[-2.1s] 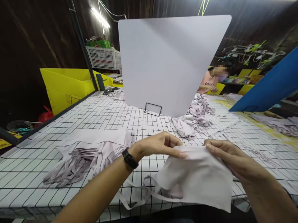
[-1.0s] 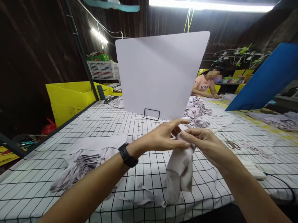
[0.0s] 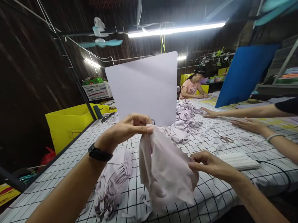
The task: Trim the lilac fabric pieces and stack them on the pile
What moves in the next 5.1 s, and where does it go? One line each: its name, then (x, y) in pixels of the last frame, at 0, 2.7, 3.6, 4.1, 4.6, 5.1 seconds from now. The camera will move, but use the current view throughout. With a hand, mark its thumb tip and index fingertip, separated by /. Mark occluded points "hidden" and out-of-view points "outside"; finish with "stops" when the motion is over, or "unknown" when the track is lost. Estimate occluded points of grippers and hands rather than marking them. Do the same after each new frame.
lilac fabric top with straps: (167, 170) (184, 218) (158, 171) stops
left hand: (156, 132)/(151, 133) (126, 190)/(124, 183) (188, 176)/(190, 167) (197, 186)/(191, 167) stops
right hand: (187, 163)/(198, 174) (232, 182)/(241, 179) (203, 197)/(208, 213) (202, 205)/(201, 213) (202, 198)/(200, 212) outside

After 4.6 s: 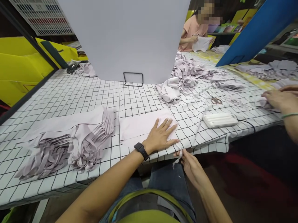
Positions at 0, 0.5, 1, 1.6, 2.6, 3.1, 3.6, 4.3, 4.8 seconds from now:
lilac fabric top with straps: (142, 130) (142, 131) (145, 131) (147, 126) (147, 121) (144, 122) (145, 124) (148, 126) (148, 126)
small orange-handled thread snips: hidden (193, 188) outside (182, 158) (167, 132) (167, 131) (169, 133) hidden hidden
left hand: (180, 142)/(177, 126) (180, 142)/(177, 126) (180, 142)/(177, 126) (160, 138)/(164, 136) (161, 125)/(162, 130) (161, 127)/(161, 132) (161, 128)/(160, 134) (131, 144)/(135, 140) (138, 155)/(140, 151)
right hand: (183, 150)/(177, 157) (193, 177)/(192, 187) (226, 211)/(217, 207) (183, 152)/(178, 147) (163, 124)/(164, 129) (162, 123)/(164, 128) (159, 125)/(165, 131) (140, 171)/(141, 171) (135, 172)/(137, 173)

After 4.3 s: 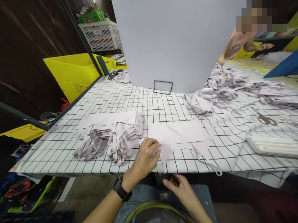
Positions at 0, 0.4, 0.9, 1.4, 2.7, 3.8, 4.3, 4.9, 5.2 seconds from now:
lilac fabric top with straps: (178, 135) (178, 135) (176, 141) (177, 139) (178, 137) (176, 136) (177, 135) (178, 133) (177, 132)
small orange-handled thread snips: hidden hidden hidden (219, 220) hidden hidden hidden (178, 155) (174, 152)
left hand: (159, 150)/(163, 147) (165, 163)/(166, 159) (165, 166)/(166, 160) (165, 165)/(168, 160) (180, 163)/(178, 164) (172, 165)/(177, 170) (172, 166)/(172, 164) (165, 142)/(167, 145) (165, 141)/(167, 144)

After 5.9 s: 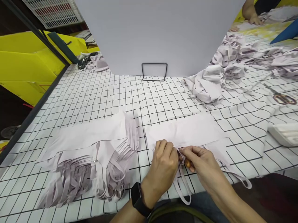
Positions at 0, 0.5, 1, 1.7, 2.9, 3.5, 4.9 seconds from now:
lilac fabric top with straps: (185, 135) (185, 134) (185, 135) (185, 135) (258, 42) (144, 147) (91, 134)
left hand: (172, 153)/(177, 160) (173, 151)/(177, 159) (171, 152)/(176, 159) (147, 140)/(156, 137) (99, 25)/(108, 25) unknown
right hand: (177, 146)/(184, 159) (177, 146)/(183, 158) (172, 149)/(182, 161) (210, 113)/(214, 117) unknown

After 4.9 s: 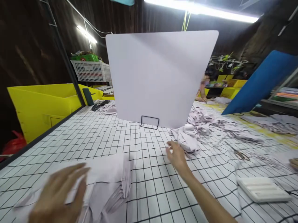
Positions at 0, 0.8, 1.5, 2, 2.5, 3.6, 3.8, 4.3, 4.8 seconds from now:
lilac fabric top with straps: (187, 138) (206, 149) (198, 150) (244, 205) (175, 211) (168, 193) (168, 192) (169, 191) (166, 192)
left hand: (83, 186)/(88, 168) (214, 159)/(216, 155) (188, 180)/(195, 177) outside/(247, 209) (149, 184)/(158, 172) (200, 146)/(197, 147) (198, 147)/(197, 146) (197, 142)/(196, 141) (197, 139)/(195, 139)
right hand: (166, 146)/(164, 145) (225, 134)/(223, 142) (215, 139)/(212, 138) outside (195, 185)/(194, 190) (199, 153)/(202, 157) (198, 139)/(198, 144) (199, 136)/(198, 139) (199, 137)/(197, 140)

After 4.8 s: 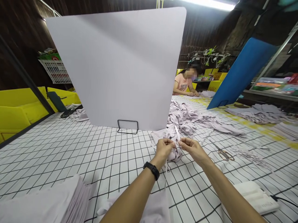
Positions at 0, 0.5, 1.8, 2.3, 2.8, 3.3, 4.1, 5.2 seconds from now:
lilac fabric top with straps: (149, 208) (149, 217) outside outside outside outside outside outside
small orange-handled thread snips: hidden hidden hidden (200, 212) outside hidden hidden hidden
left hand: (177, 144)/(175, 145) (179, 148)/(178, 149) (189, 206)/(196, 204) (186, 215)/(195, 215) (186, 219)/(194, 220) (143, 219)/(150, 218) outside outside
right hand: (178, 142)/(178, 144) (179, 146)/(175, 148) (194, 204)/(189, 192) (202, 211)/(199, 200) (200, 219)/(195, 203) (208, 197)/(204, 187) outside outside

